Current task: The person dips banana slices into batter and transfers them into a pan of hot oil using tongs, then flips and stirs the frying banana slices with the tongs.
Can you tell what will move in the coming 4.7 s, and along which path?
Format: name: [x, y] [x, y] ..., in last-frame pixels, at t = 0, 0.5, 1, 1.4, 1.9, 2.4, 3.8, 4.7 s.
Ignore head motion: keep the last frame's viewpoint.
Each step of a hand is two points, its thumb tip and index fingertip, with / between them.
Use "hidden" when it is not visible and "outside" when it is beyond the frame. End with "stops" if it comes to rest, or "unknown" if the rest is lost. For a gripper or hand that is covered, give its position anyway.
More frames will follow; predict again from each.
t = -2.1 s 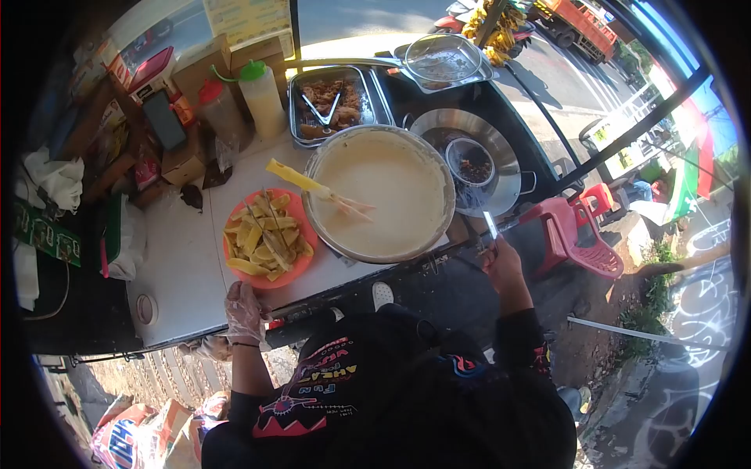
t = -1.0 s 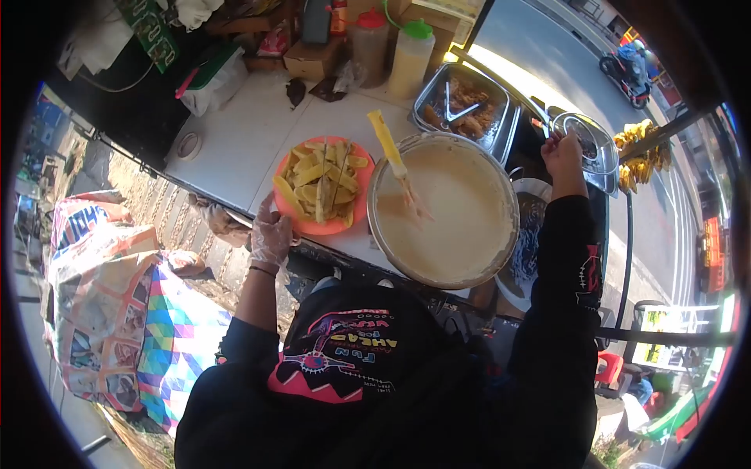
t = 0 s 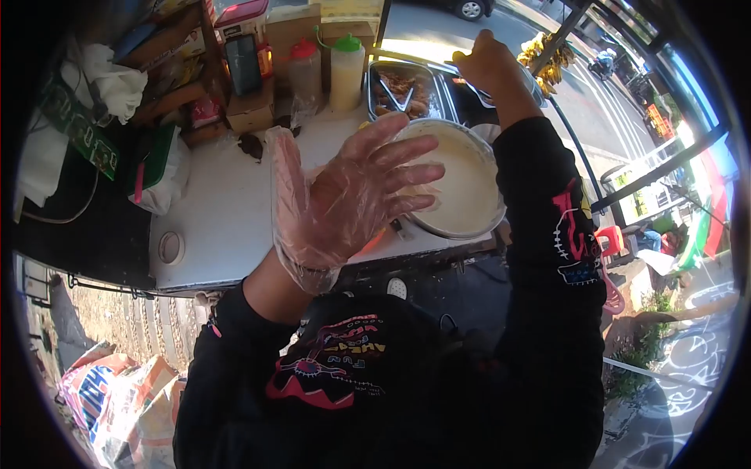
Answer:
metal tongs with dark grips: [344, 196] [344, 196] [344, 196] [344, 196] [344, 196] [344, 196] [520, 197] [501, 185]
banana slice: hidden hidden hidden hidden hidden hidden [395, 182] [475, 178]
left hand: [278, 131]/[406, 115] [506, 303]/[525, 264] [613, 284]/[613, 263] [616, 274]/[615, 252] [606, 302]/[552, 325] [526, 323]/[516, 314] [395, 187]/[393, 177] [377, 121]/[356, 112]
right hand: [460, 52]/[483, 45] [489, 38]/[503, 23] [570, 60]/[577, 50] [590, 77]/[598, 67] [615, 119]/[619, 126] [650, 170]/[653, 166] [536, 223]/[532, 206] [520, 190]/[517, 186]

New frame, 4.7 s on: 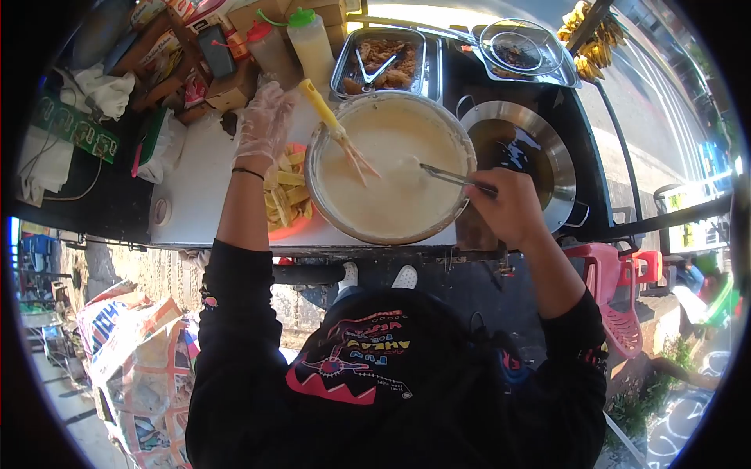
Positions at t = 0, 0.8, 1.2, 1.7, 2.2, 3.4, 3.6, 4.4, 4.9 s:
metal tongs with dark grips: [458, 178] [531, 227] [530, 242] [433, 214] [447, 205] [501, 208] [417, 198] [435, 189] [545, 171]
banana slice: [408, 166] [528, 213] [511, 197] [511, 197] hidden hidden hidden hidden hidden
banana slice: hidden hidden [319, 139] [393, 190] [406, 184] [503, 160] [503, 160] hidden hidden
banana slice: hidden hidden hidden hidden hidden [420, 184] [420, 184] [421, 173] [505, 141]
banana slice: hidden hidden hidden hidden hidden [293, 168] [254, 168] [260, 179] [424, 195]
left hand: [297, 102]/[283, 93] [294, 177]/[288, 174] [310, 137]/[317, 130] [303, 159]/[304, 152] [278, 202]/[283, 190] [306, 168]/[314, 159] [262, 166]/[263, 156] [285, 195]/[284, 188] [405, 193]/[406, 185]
right hand: [478, 189]/[478, 182] [537, 242]/[538, 243] [530, 257]/[540, 255] [456, 248]/[466, 227] [461, 219]/[461, 207] [530, 232]/[540, 215] [445, 232]/[446, 210] [466, 211]/[462, 188] [558, 188]/[555, 183]

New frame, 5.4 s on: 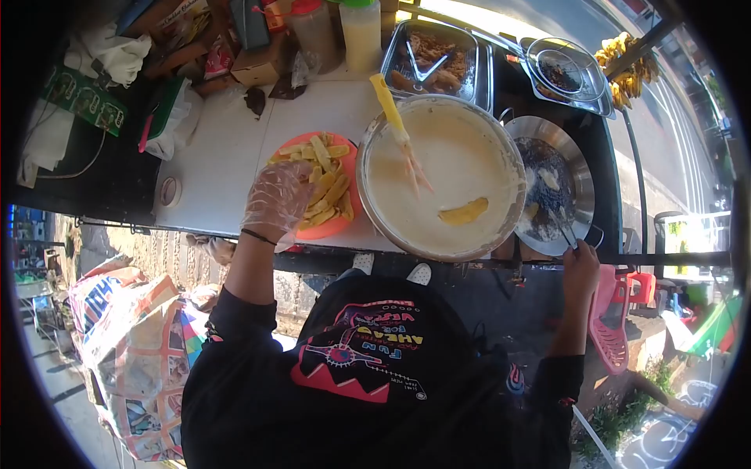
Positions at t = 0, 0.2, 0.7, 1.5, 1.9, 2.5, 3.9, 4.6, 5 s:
metal tongs with dark grips: [564, 227] [557, 220] [496, 225] [503, 214] [583, 185] [567, 205] [494, 211] [555, 243] [546, 232]
yellow-handled whisk: [401, 135] [401, 135] [401, 135] [401, 135] [401, 135] [404, 140] [401, 95] stops
banana slice: [464, 212] [464, 212] [454, 199] [459, 213] [550, 145] [542, 172] hidden hidden hidden
banana slice: hidden hidden hidden hidden [285, 161] [476, 198] [460, 182] [545, 226] hidden
banana slice: hidden hidden hidden hidden hidden hidden [290, 168] [400, 182] [457, 195]
left hand: [315, 185]/[310, 171] [328, 205]/[322, 180] [320, 193]/[323, 178] [314, 188]/[313, 180] [286, 163]/[284, 155] [435, 126]/[421, 105] [327, 198]/[309, 181] [400, 167]/[398, 149] [364, 178]/[373, 166]
right hand: [573, 250]/[580, 242] [572, 256]/[582, 234] [510, 254]/[519, 243] [533, 223]/[528, 214] [592, 207]/[585, 198] [569, 218]/[574, 208] [517, 231]/[516, 219] [563, 261]/[562, 259] [563, 268]/[574, 249]

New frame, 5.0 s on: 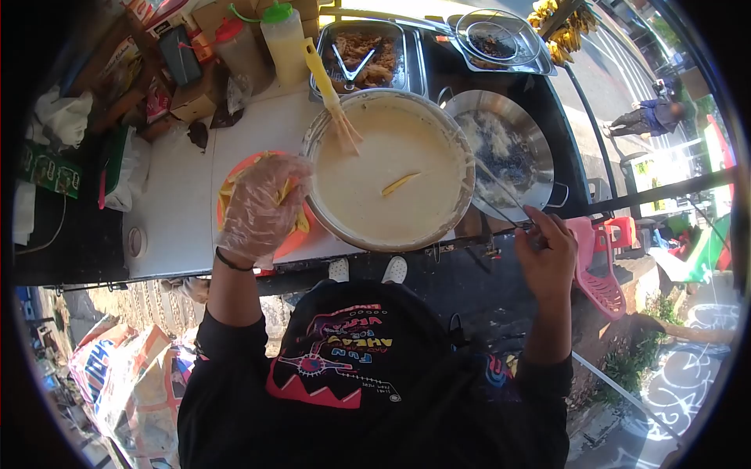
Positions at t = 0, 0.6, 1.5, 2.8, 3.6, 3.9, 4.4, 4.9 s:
metal tongs with dark grips: [502, 199] [452, 202] [551, 214] [520, 177] [544, 199] [539, 219] [570, 184] [499, 203]
banana slice: [400, 183] [404, 182] [516, 196] hidden hidden hidden hidden hidden
left hand: [305, 188]/[311, 175] [286, 206]/[280, 199] [285, 160]/[288, 157] [457, 301]/[451, 300] [468, 268]/[464, 271] [336, 291]/[336, 291] [276, 192]/[271, 187] [361, 167]/[359, 163]
right hand: [528, 231]/[535, 209] [468, 217]/[464, 209] [555, 228]/[562, 223] [541, 187]/[537, 190] [553, 215]/[558, 207] [550, 224]/[555, 220] [574, 215]/[573, 211] [510, 233]/[521, 214]

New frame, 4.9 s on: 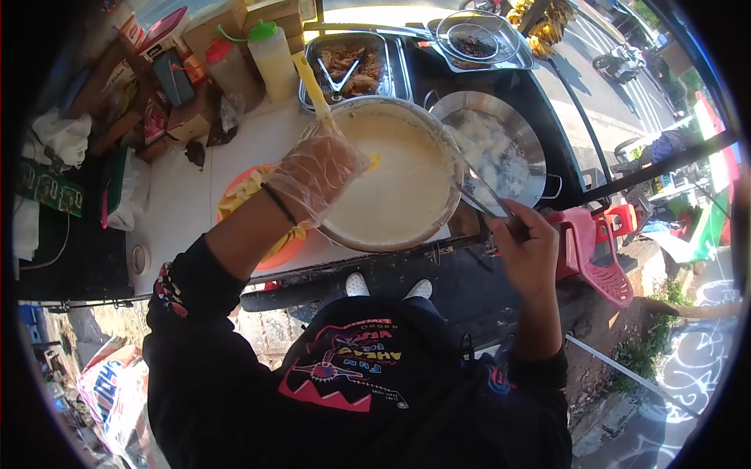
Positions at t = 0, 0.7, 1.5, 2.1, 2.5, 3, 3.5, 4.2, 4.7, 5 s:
metal tongs with dark grips: [487, 195] [414, 197] [447, 172] [501, 192] [510, 175] [412, 190] [379, 199] [446, 171] [491, 150] [482, 159]
banana slice: [372, 161] [349, 200] [410, 149] [500, 184] hidden hidden hidden hidden hidden hidden
banana slice: hidden hidden [248, 239] [335, 177] [388, 187] [365, 186] [353, 186] [400, 175] [465, 136] hidden
banana slice: hidden hidden hidden hidden hidden hidden hidden [331, 171] [383, 199] [383, 199]
left hand: [350, 172]/[348, 168] [262, 246]/[253, 227] [246, 244]/[241, 235] [324, 176]/[332, 168] [340, 176]/[352, 167] [254, 232]/[253, 217] [267, 241]/[263, 230] [334, 200]/[328, 181] [298, 227]/[283, 205] [249, 251]/[242, 238]
right hand: [500, 223]/[510, 203] [433, 210]/[433, 200] [470, 188]/[468, 182] [503, 196]/[505, 190] [526, 195]/[529, 176] [434, 210]/[439, 192] [410, 216]/[409, 195] [470, 177]/[465, 168] [511, 159]/[510, 154] [498, 167]/[503, 160]

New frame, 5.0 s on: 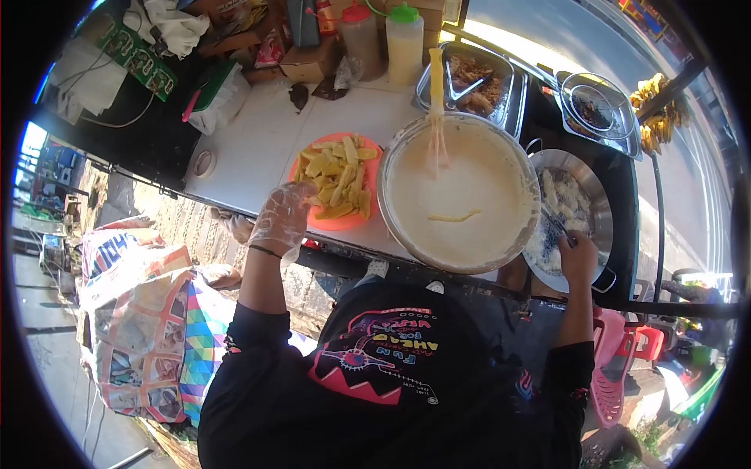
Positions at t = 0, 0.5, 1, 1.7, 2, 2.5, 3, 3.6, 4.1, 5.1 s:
metal tongs with dark grips: [557, 223] [453, 225] [510, 250] [551, 213] [582, 191] [464, 232] [483, 222] [571, 214] [574, 211] [485, 230]
banana slice: [454, 217] [456, 217] [489, 224] [530, 202] hidden hidden hidden hidden hidden hidden
banana slice: hidden hidden hidden [453, 220] [453, 220] [456, 218] [475, 206] [547, 186] hidden hidden
banana slice: hidden hidden hidden hidden hidden hidden hidden [442, 216] [442, 216] [477, 217]
left hand: [311, 204]/[310, 189] [350, 229]/[346, 207] [345, 208]/[345, 204] [411, 214]/[424, 187] [341, 186]/[335, 165] [353, 159]/[367, 155] [352, 143]/[353, 139] [413, 191]/[425, 176] [322, 176]/[319, 161] [367, 139]/[376, 138]
right hand: [567, 238]/[575, 233] [479, 262]/[481, 240] [525, 268]/[523, 263] [560, 226]/[564, 223] [585, 216]/[592, 205] [487, 260]/[491, 241] [510, 251]/[508, 231] [584, 231]/[582, 228] [578, 235]/[585, 220] [509, 262]/[509, 243]

